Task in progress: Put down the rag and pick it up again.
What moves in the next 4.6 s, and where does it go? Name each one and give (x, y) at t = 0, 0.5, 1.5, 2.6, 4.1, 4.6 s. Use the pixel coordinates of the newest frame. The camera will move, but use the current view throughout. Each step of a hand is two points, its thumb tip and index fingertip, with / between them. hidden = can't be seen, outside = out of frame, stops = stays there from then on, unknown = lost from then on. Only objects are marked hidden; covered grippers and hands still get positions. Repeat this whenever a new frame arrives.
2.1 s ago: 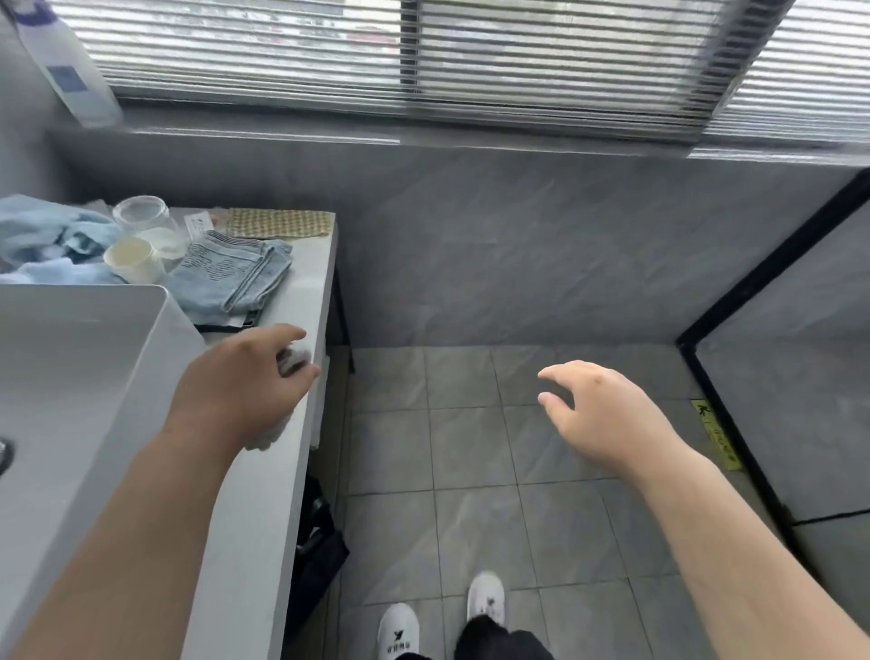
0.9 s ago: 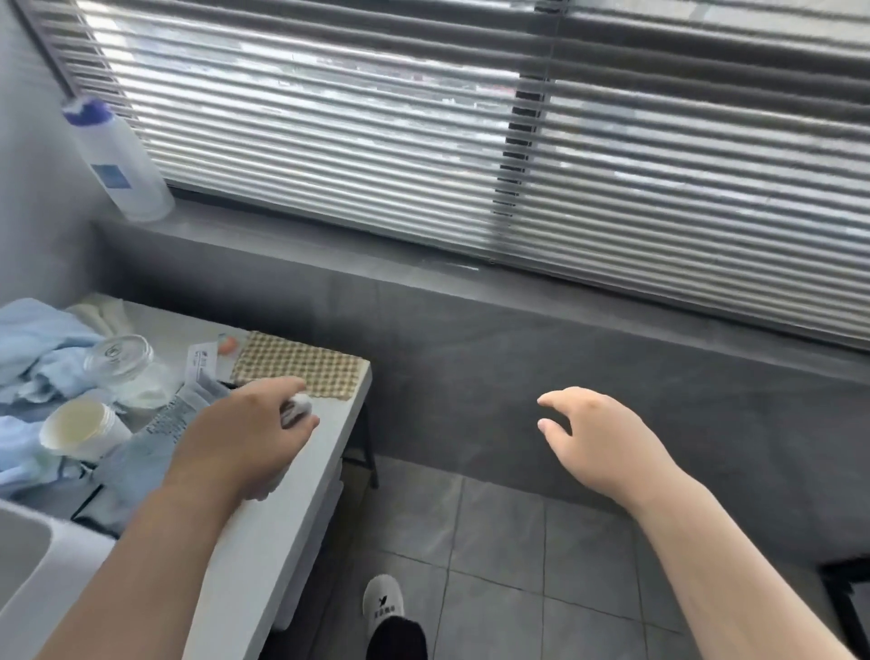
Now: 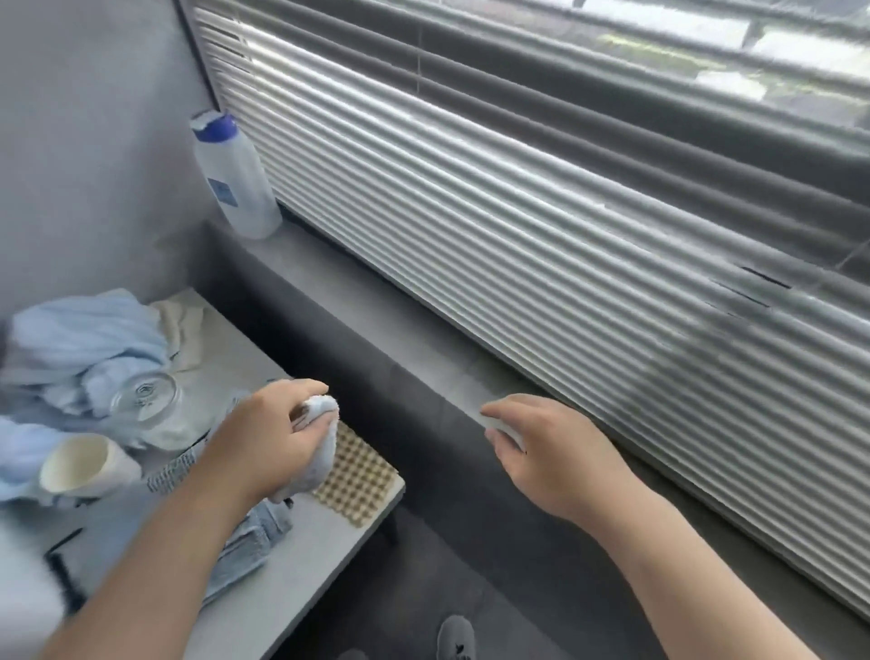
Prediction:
white and grey speckled rag: (318, 442) (272, 436) (198, 344) (205, 361) (209, 350) (201, 332)
left hand: (325, 415)/(328, 388) (263, 426)/(255, 420) (179, 339)/(194, 346) (113, 362)/(171, 355) (188, 357)/(198, 346) (195, 346)/(172, 349)
right hand: (493, 427)/(483, 413) (352, 400)/(342, 382) (207, 341)/(229, 329) (233, 278)/(217, 282) (221, 318)/(218, 321) (210, 319)/(222, 308)

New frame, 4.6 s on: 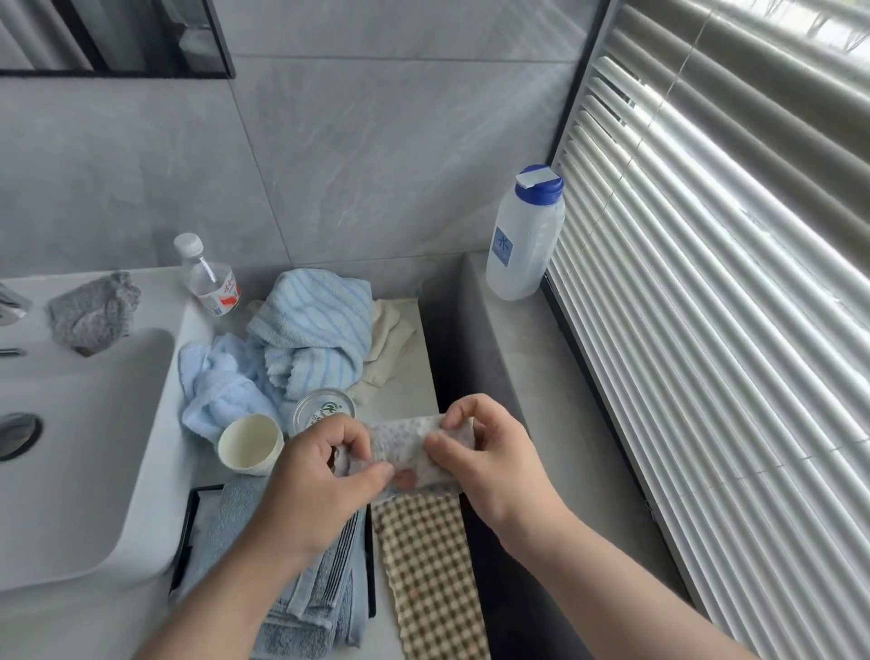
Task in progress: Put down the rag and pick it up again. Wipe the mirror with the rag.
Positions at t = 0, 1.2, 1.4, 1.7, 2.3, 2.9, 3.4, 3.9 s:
white and grey speckled rag: (405, 452) (319, 415) (279, 373) (169, 225) outside hidden hidden hidden
left hand: (391, 471)/(369, 460) (316, 393)/(326, 375) (289, 331)/(281, 335) (162, 189)/(155, 165) outside unknown
right hand: (422, 436)/(440, 431) (424, 351)/(422, 308) (410, 266)/(406, 222) outside outside unknown

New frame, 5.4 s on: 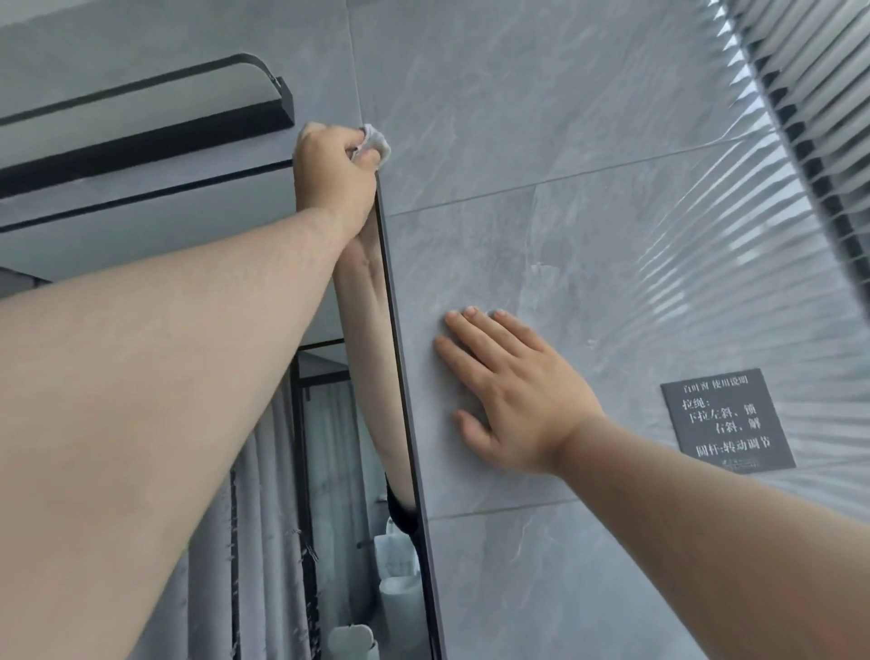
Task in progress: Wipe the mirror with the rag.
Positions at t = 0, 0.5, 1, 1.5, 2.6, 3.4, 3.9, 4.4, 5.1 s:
white and grey speckled rag: (372, 144) (380, 236) (365, 156) (377, 216) (402, 321) (397, 270) (384, 177) (391, 229) (399, 313)
left hand: (370, 151)/(367, 145) (371, 250)/(374, 253) (371, 155)/(366, 161) (377, 214)/(371, 218) (373, 344)/(389, 309) (374, 294)/(384, 262) (371, 197)/(371, 169) (373, 250)/(380, 215) (377, 336)/(385, 302)

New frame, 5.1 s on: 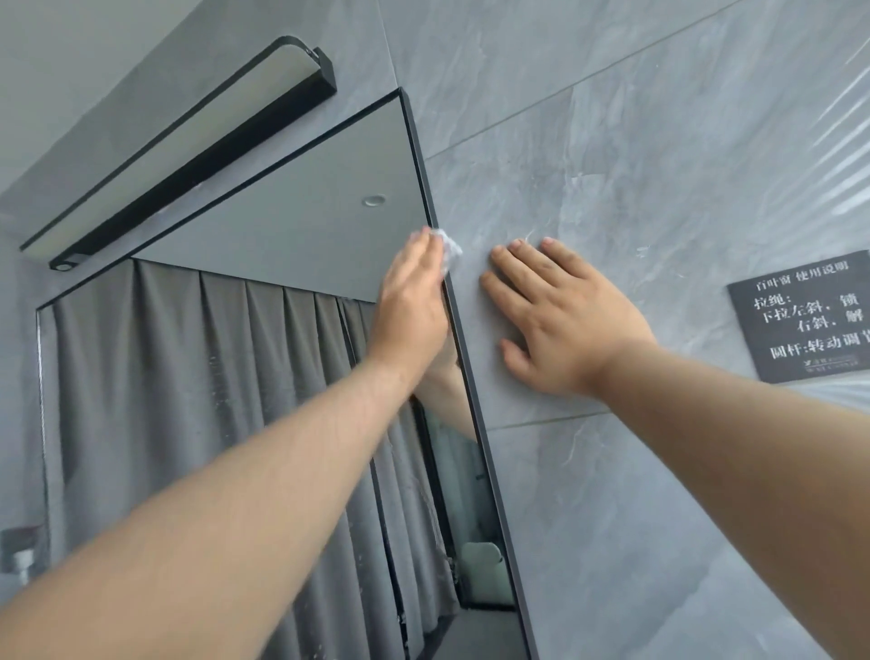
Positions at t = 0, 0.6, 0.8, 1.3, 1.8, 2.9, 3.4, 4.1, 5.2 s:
white and grey speckled rag: (446, 250) (419, 223) (435, 334) (425, 266) (451, 361) (462, 415) (439, 350) (452, 411) (419, 268)
left hand: (427, 275)/(432, 242) (406, 248)/(406, 211) (421, 348)/(419, 320) (413, 288)/(412, 260) (433, 388)/(435, 349) (448, 419)/(445, 390) (422, 352)/(428, 321) (432, 410)/(452, 383) (400, 272)/(416, 256)
right hand: (508, 337)/(505, 276) (506, 335)/(502, 271) (505, 336)/(503, 272) (506, 333)/(499, 268) (506, 335)/(501, 269) (516, 405)/(512, 328) (517, 412)/(514, 336) (529, 451)/(521, 370) (531, 453)/(523, 373)

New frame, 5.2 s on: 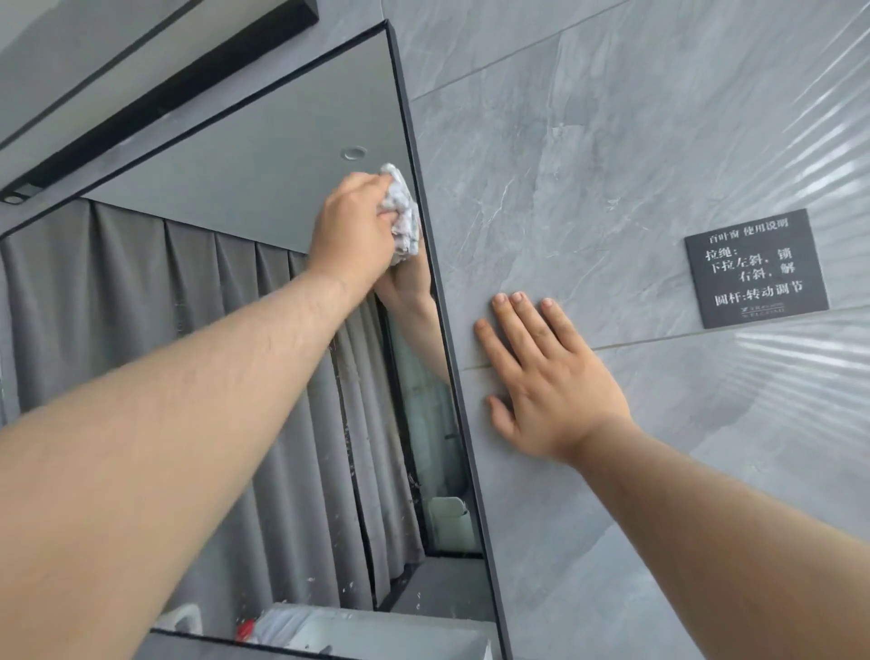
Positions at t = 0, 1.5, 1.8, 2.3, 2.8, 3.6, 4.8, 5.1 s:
white and grey speckled rag: (401, 214) (317, 107) (316, 107) (221, 151) (198, 170) (391, 80) (402, 158) (416, 232)
left hand: (382, 216)/(398, 201) (293, 97)/(304, 94) (294, 98)/(303, 92) (196, 148)/(209, 148) (178, 160)/(189, 168) (370, 76)/(390, 55) (391, 151)/(406, 120) (403, 239)/(417, 194)
right hand: (499, 392)/(496, 319) (467, 246)/(473, 196) (415, 158)/(422, 122) (416, 164)/(421, 119) (416, 161)/(423, 120) (435, 235)/(438, 187) (449, 327)/(457, 267) (451, 328)/(455, 264)

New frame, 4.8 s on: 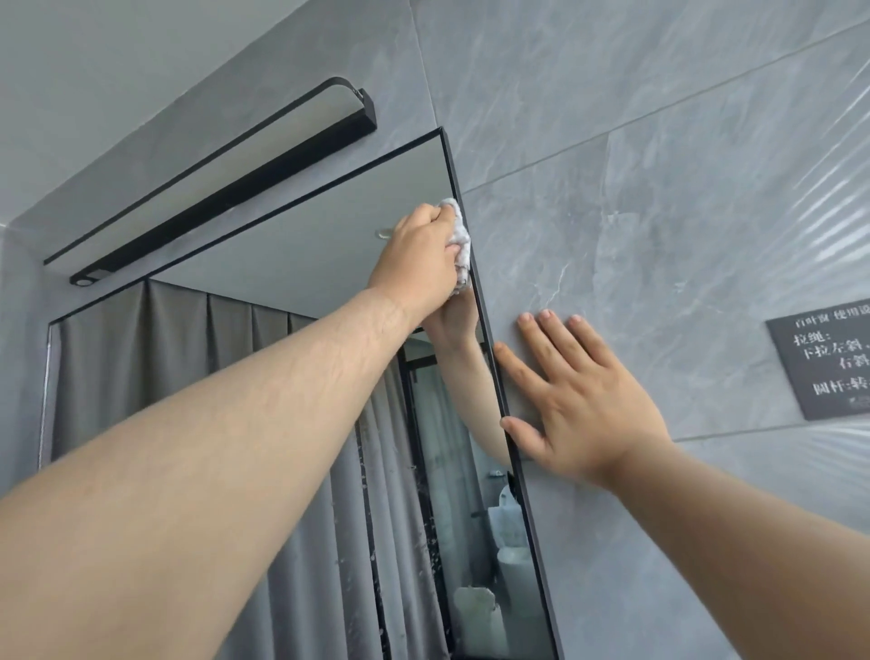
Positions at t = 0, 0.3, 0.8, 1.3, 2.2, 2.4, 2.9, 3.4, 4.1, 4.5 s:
white and grey speckled rag: (458, 245) (472, 315) (457, 228) (470, 331) (429, 218) (421, 303) (397, 248) (411, 262) (400, 294) (426, 393)
left hand: (448, 239)/(462, 211) (459, 321)/(472, 278) (444, 218)/(461, 214) (460, 337)/(458, 291) (421, 221)/(422, 171) (419, 306)/(414, 261) (390, 238)/(380, 203) (404, 265)/(402, 218) (389, 290)/(366, 251) (417, 393)/(401, 340)

